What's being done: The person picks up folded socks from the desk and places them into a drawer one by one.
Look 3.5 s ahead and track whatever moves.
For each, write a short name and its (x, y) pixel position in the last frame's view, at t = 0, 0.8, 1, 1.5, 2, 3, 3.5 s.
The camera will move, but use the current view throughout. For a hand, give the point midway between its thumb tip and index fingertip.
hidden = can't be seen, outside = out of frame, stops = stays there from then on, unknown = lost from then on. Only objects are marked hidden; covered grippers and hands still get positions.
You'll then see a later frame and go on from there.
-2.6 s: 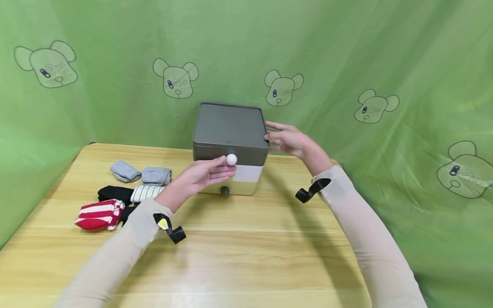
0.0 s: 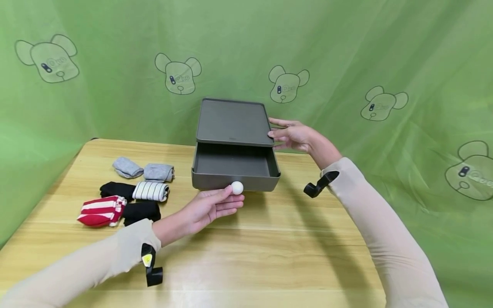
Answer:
folded light gray sock: (159, 172) (159, 172) (159, 172) (159, 172) (159, 173) (159, 173) (160, 160)
left hand: (248, 189) (217, 202) (200, 188) (178, 161) (172, 168) (174, 170) (174, 157)

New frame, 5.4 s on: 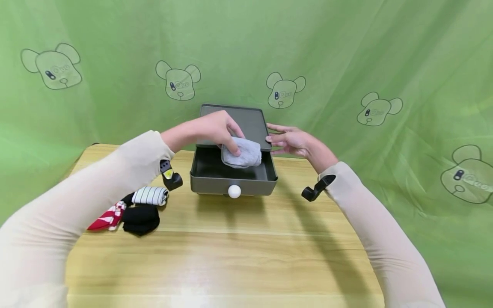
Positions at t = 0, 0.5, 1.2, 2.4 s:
folded light gray sock: (241, 153) (251, 163) (253, 171) (251, 171)
left hand: (253, 149) (263, 159) (261, 165) (251, 153)

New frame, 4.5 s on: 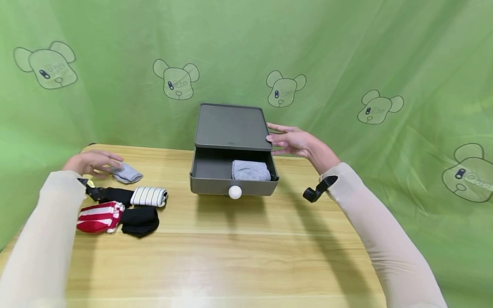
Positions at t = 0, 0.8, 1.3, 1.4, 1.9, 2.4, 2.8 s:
folded light gray sock: (126, 173) (131, 173) (132, 173) (132, 171) (134, 168) (130, 159) (135, 146)
left hand: (136, 164) (138, 169) (140, 169) (140, 169) (140, 163) (136, 153) (138, 138)

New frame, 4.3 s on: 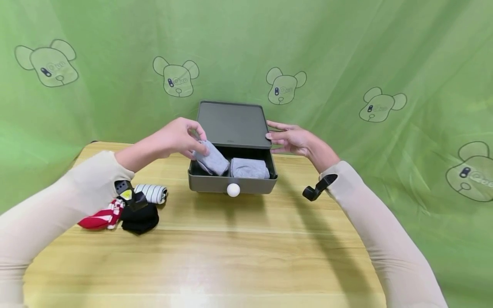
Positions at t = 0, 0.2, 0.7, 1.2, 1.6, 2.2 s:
folded light gray sock: (211, 158) (212, 159) (214, 163) (214, 168) stops
left hand: (218, 148) (221, 151) (222, 154) (217, 158) (217, 159) (222, 148)

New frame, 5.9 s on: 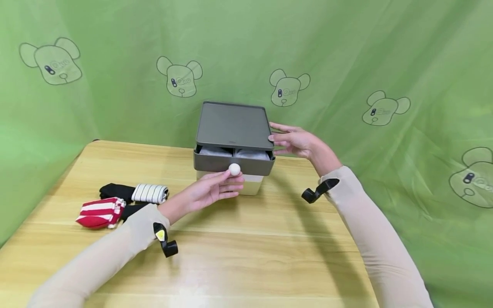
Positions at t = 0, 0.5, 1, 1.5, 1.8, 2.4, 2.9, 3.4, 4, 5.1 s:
white drawer with yellow knob: hidden (235, 174) (235, 174) (235, 174) (235, 174) (235, 174) (230, 174) (231, 174) (231, 177) (231, 194)
left hand: (248, 173) (248, 169) (247, 165) (247, 164) (247, 164) (232, 176) (239, 178) (241, 177) (242, 183) (242, 212)

